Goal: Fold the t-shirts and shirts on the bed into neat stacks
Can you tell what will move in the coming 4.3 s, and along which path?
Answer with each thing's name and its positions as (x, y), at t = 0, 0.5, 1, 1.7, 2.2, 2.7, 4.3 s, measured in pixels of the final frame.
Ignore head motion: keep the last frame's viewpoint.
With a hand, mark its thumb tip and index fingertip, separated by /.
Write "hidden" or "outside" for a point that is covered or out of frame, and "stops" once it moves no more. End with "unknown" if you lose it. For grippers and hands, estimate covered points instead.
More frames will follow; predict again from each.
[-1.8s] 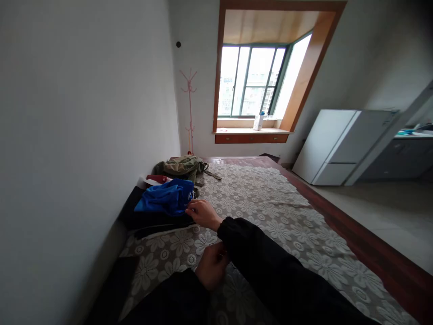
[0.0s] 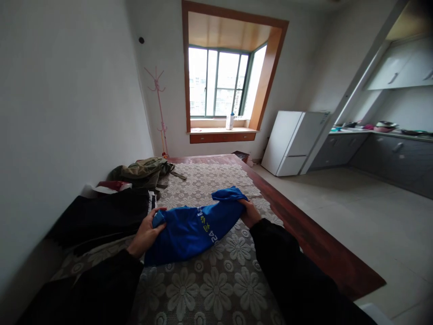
blue marathon t-shirt: (194, 230) (205, 209) (204, 209) (204, 209) (203, 210) (202, 210) (212, 251)
left hand: (168, 222)/(167, 209) (173, 207)/(164, 194) (163, 205)/(163, 192) (179, 215)/(179, 204) (173, 209)/(173, 206) (170, 207)/(176, 205) (164, 216)/(168, 211)
right hand: (236, 197)/(235, 197) (247, 200)/(251, 201) (249, 207)/(241, 203) (234, 210)/(233, 201) (233, 194)/(227, 186) (236, 192)/(232, 190) (249, 200)/(248, 200)

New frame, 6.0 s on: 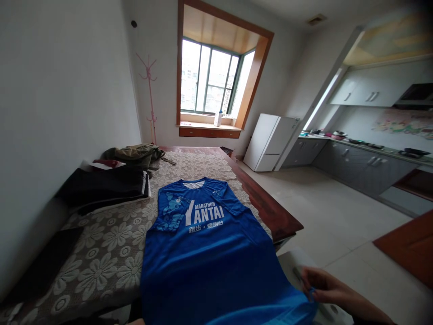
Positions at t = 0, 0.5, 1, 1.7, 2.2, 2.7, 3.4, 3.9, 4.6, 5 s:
blue marathon t-shirt: (208, 251) (202, 233) (200, 229) (200, 229) (200, 226) (200, 226) (199, 213) (199, 215) (196, 211) (196, 208)
right hand: (314, 295)/(310, 291) (247, 215)/(245, 216) (226, 186)/(226, 184) (223, 184)/(224, 181) (225, 185)/(222, 184) (230, 187)/(222, 179) (226, 180)/(219, 170) (221, 176)/(218, 169) (211, 170)/(211, 170) (211, 171)/(208, 173)

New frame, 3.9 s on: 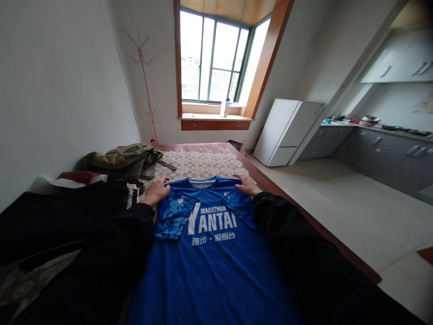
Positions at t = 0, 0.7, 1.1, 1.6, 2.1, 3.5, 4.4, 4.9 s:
blue marathon t-shirt: (208, 248) (204, 243) (204, 239) (205, 238) (205, 238) (208, 249) (210, 251) (210, 255)
left hand: (168, 187)/(169, 181) (178, 182)/(178, 181) (180, 184)/(185, 183) (183, 185)/(185, 180) (190, 191)/(188, 180) (182, 213)/(175, 199) stops
right hand: (236, 186)/(232, 176) (222, 177)/(221, 177) (223, 179)/(218, 181) (218, 180)/(216, 176) (214, 185)/(215, 176) (230, 200)/(230, 190) stops

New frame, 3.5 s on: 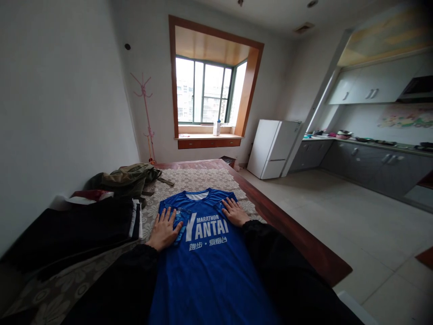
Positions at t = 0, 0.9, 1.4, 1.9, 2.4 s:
left hand: (180, 223)/(174, 211) (183, 225)/(177, 211) (182, 224)/(176, 210) (182, 225)/(182, 213) (186, 228)/(187, 216)

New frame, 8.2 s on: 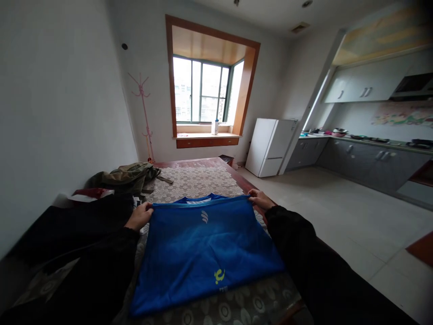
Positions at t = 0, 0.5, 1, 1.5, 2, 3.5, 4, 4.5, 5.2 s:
blue marathon t-shirt: (206, 250) (199, 243) (199, 240) (198, 239) (199, 240) (200, 241) (200, 242) (203, 242) (203, 238)
left hand: (155, 207)/(156, 207) (157, 204)/(154, 201) (156, 203)/(160, 201) (159, 205)/(160, 200) (160, 207)/(161, 198) (167, 207)/(161, 202) (193, 227)/(191, 212) (193, 227)/(191, 212) (190, 291)/(194, 255)
right hand: (248, 197)/(248, 195) (236, 194)/(236, 191) (237, 195)/(234, 195) (234, 197)/(231, 194) (234, 199)/(232, 190) (231, 197)/(231, 191) (214, 208)/(214, 197) (209, 219)/(212, 206) (221, 281)/(215, 247)

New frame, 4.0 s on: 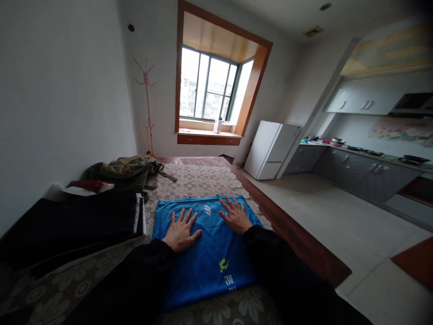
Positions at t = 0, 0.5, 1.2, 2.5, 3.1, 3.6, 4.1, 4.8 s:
blue marathon t-shirt: (206, 247) (210, 248) (214, 246) (214, 247) (219, 252) (210, 239) stops
left hand: (201, 232)/(197, 215) (201, 232)/(198, 215) (201, 308)/(206, 266) (139, 319)/(143, 314) (136, 282)/(137, 284) (155, 221)/(158, 223) (155, 226)/(153, 226) (157, 235)/(159, 218)
right hand: (222, 212)/(221, 199) (218, 223)/(220, 209) (234, 295)/(226, 256) (301, 274)/(295, 272) (314, 256)/(311, 253) (258, 207)/(256, 207) (257, 214)/(255, 214) (257, 218)/(248, 207)

